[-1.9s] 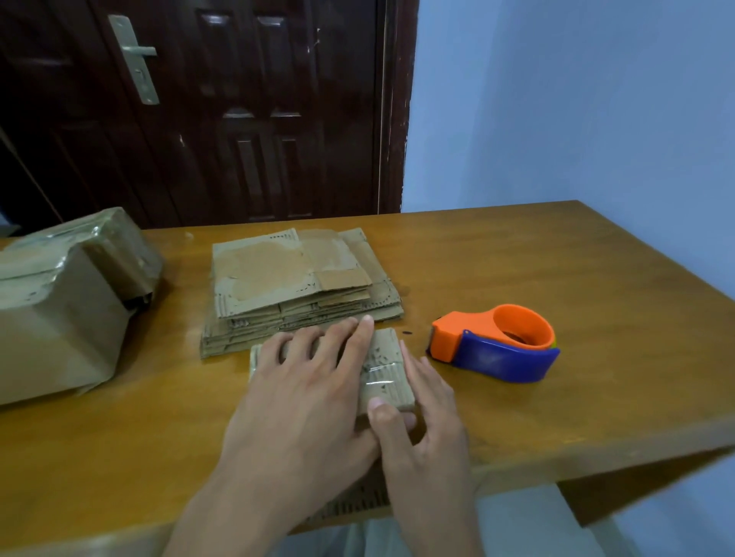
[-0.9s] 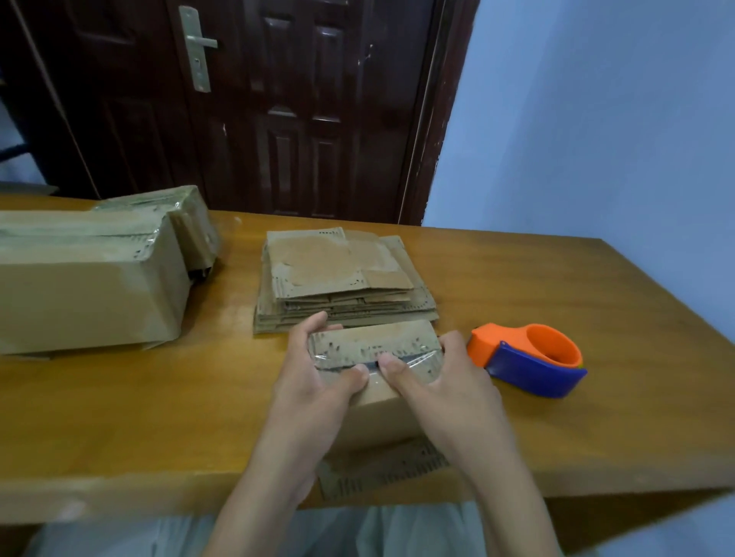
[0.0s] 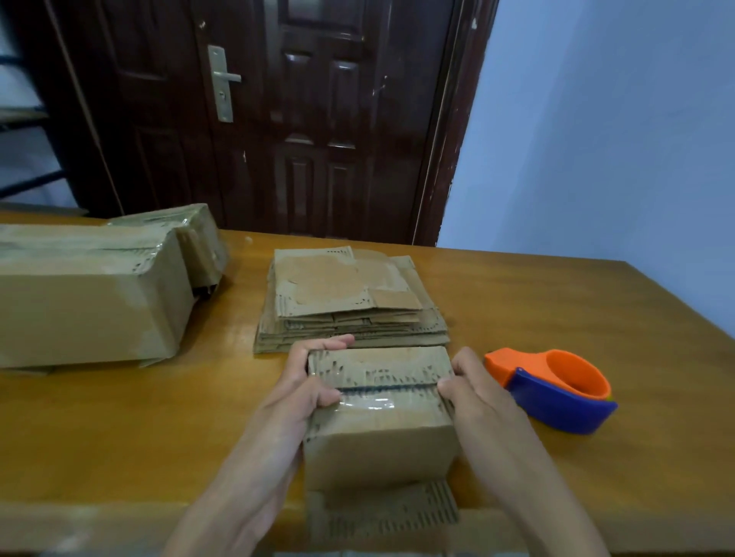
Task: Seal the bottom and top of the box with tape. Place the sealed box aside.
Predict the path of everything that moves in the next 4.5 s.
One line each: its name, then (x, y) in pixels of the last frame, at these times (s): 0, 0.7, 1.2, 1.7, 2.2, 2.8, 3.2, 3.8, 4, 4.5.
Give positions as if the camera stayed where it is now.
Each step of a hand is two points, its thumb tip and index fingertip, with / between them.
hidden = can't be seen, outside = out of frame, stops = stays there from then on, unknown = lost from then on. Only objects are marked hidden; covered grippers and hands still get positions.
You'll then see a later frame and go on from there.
small cardboard box: (380, 423) (386, 402) (384, 402) (354, 395) (159, 380) (166, 383) (206, 375) (248, 371) (249, 373) (287, 378)
orange and blue tape dispenser: (551, 389) (551, 389) (551, 389) (551, 389) (551, 389) (551, 389) (551, 389) (551, 389) (551, 389) (535, 389)
left hand: (334, 400)/(349, 356) (375, 361)/(373, 339) (353, 354)/(370, 323) (306, 344)/(324, 353) outside/(38, 380) outside (137, 473)/(69, 406) (232, 424)/(142, 300) (237, 431)/(206, 335) (310, 435)/(267, 334)
right hand: (444, 369)/(444, 389) (422, 357)/(423, 343) (440, 354)/(427, 329) (409, 357)/(393, 373) (178, 334)/(172, 353) (150, 325)/(140, 341) (171, 307)/(186, 307) (197, 303)/(198, 305) (243, 288)/(243, 268) (503, 390)/(517, 348)

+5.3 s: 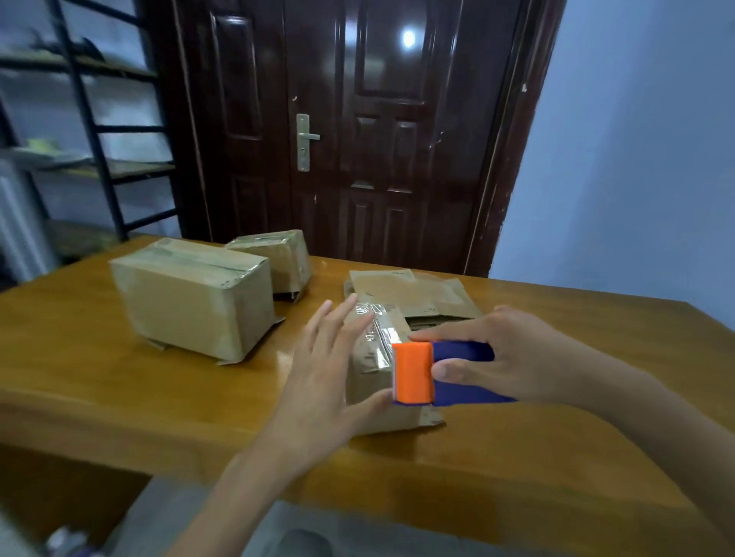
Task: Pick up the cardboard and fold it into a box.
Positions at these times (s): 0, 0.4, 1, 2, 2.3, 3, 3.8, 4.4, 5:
small cardboard box: (377, 368) (373, 372) (373, 372) (373, 372) (373, 372) (373, 372) (384, 360) (392, 360) (392, 360)
orange and blue tape dispenser: (450, 372) (443, 355) (440, 360) (486, 359) (482, 364) (469, 372) (460, 371) (468, 369) (459, 370)
left hand: (404, 385)/(380, 310) (374, 342)/(394, 340) (356, 343)/(369, 355) (338, 346)/(345, 359) (337, 358)/(344, 364) (344, 355)/(346, 386) (388, 401)/(336, 343) (454, 466)/(446, 425) (490, 412)/(466, 386)
right hand: (431, 371)/(404, 332) (423, 359)/(395, 309) (434, 363)/(400, 306) (477, 335)/(452, 325) (475, 341)/(450, 330) (462, 346)/(440, 341) (463, 374)/(451, 324) (476, 408)/(463, 322) (475, 394)/(454, 322)

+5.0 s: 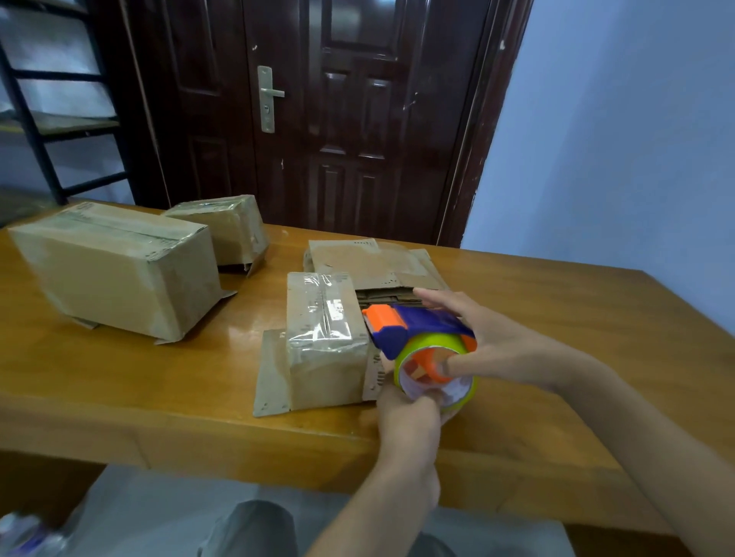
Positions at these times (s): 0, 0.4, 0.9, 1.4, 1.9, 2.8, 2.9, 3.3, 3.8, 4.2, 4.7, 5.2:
orange and blue tape dispenser: (420, 343) (424, 340) (424, 340) (425, 339) (433, 338) (431, 334) (433, 335) (434, 331) (439, 323) (431, 321) (432, 325) (416, 325)
left hand: (445, 387)/(421, 362) (446, 376)/(417, 357) (445, 373)/(413, 357) (452, 376)/(421, 347) (459, 372)/(430, 348) (438, 353)/(405, 338) (441, 357)/(403, 336) (434, 355)/(414, 338) (465, 349)/(426, 333) (467, 349)/(427, 340) (471, 335)/(425, 329) (479, 355)/(435, 335)
right hand: (429, 370)/(411, 296) (458, 314)/(428, 298) (450, 309)/(429, 299) (447, 294)/(436, 307) (459, 308)/(440, 301) (451, 316)/(448, 300) (450, 316)/(441, 299) (454, 350)/(439, 299) (457, 337)/(449, 289) (452, 340)/(444, 282) (455, 339)/(446, 301) (401, 346)/(397, 289)

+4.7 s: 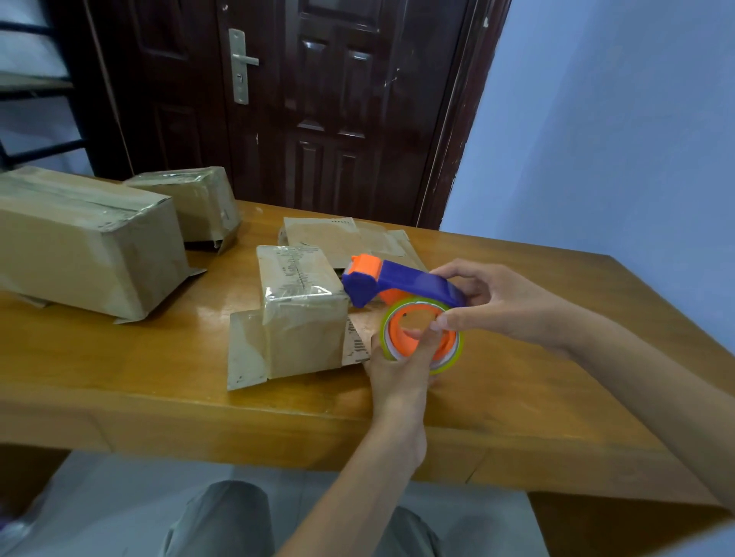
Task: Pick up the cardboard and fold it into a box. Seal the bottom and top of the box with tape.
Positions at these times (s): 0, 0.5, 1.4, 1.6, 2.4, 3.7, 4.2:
small cardboard box: (302, 312) (302, 312) (309, 320) (310, 320) (311, 317) (309, 320) (311, 326)
orange and blue tape dispenser: (407, 302) (391, 303) (398, 316) (408, 323) (418, 323) (418, 329) (450, 340)
left hand: (446, 312)/(401, 308) (452, 333)/(410, 313) (337, 326)/(328, 288) (337, 325)/(328, 289) (336, 325)/(331, 284) (262, 296)/(291, 267) (291, 320)/(312, 295)
right hand: (430, 317)/(421, 279) (375, 323)/(372, 266) (394, 359)/(369, 274) (399, 353)/(376, 282) (412, 334)/(389, 281) (410, 345)/(434, 296) (336, 325)/(327, 295)

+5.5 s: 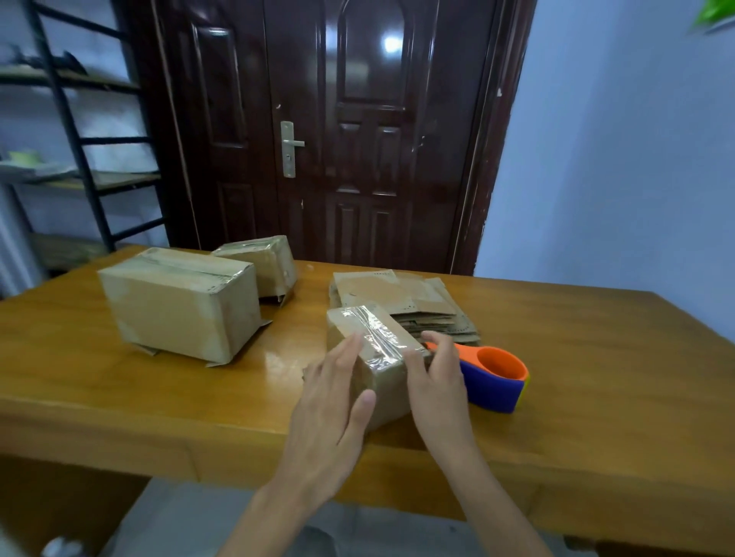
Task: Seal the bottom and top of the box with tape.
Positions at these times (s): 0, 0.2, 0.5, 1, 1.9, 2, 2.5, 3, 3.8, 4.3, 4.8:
small cardboard box: (377, 362) (376, 367) (365, 372) (358, 372) (378, 369) (381, 365) stops
orange and blue tape dispenser: (485, 374) (485, 374) (485, 374) (485, 374) (471, 369) (471, 369) (472, 370) (496, 328) (444, 339) (437, 337) (432, 325)
left hand: (373, 386)/(367, 331) (343, 345)/(334, 302) (326, 347)/(327, 318) (381, 399)/(364, 376) (384, 337)/(393, 341) (376, 297)/(380, 287) (404, 313)/(388, 333) (386, 269)/(387, 273) (386, 308)/(378, 298) (357, 327)/(328, 326) (374, 331)/(350, 312)
right hand: (410, 344)/(420, 328) (416, 339)/(417, 329) (416, 333)/(424, 319) (382, 296)/(365, 312) (466, 385)/(481, 381) (465, 384)/(482, 383) (466, 382)/(482, 382) (501, 339)/(521, 352) (471, 346)/(480, 350) (471, 347)/(483, 354) (464, 344)/(480, 346)

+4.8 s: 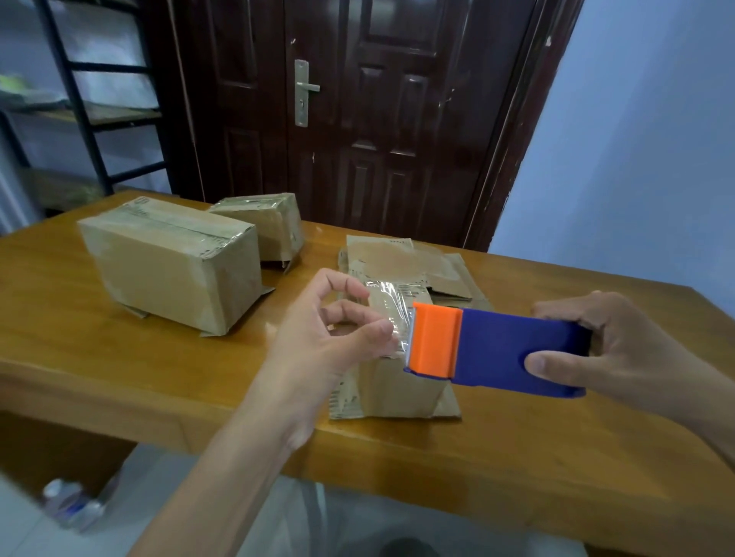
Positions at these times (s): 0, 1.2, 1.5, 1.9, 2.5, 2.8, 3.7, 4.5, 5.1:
small cardboard box: (394, 354) (394, 354) (394, 354) (400, 345) (403, 343) stops
orange and blue tape dispenser: (494, 349) (536, 340) (515, 348) (506, 357) (514, 364) (543, 375) (519, 353) (544, 388) (544, 388)
left hand: (397, 326)/(368, 299) (371, 344)/(358, 331) (370, 345)/(368, 350) (362, 339)/(368, 341) (419, 351)/(431, 327) (421, 354)/(431, 327) (437, 360)/(439, 330) (413, 370)/(385, 310) (375, 340)/(382, 310)
right hand: (514, 359)/(541, 370) (547, 313)/(562, 342) (517, 331)/(515, 348) (514, 340)/(509, 365) (528, 344)/(522, 376) (547, 357)/(551, 380) (502, 372)/(531, 371) (432, 376)/(462, 321) (471, 352)/(451, 321)

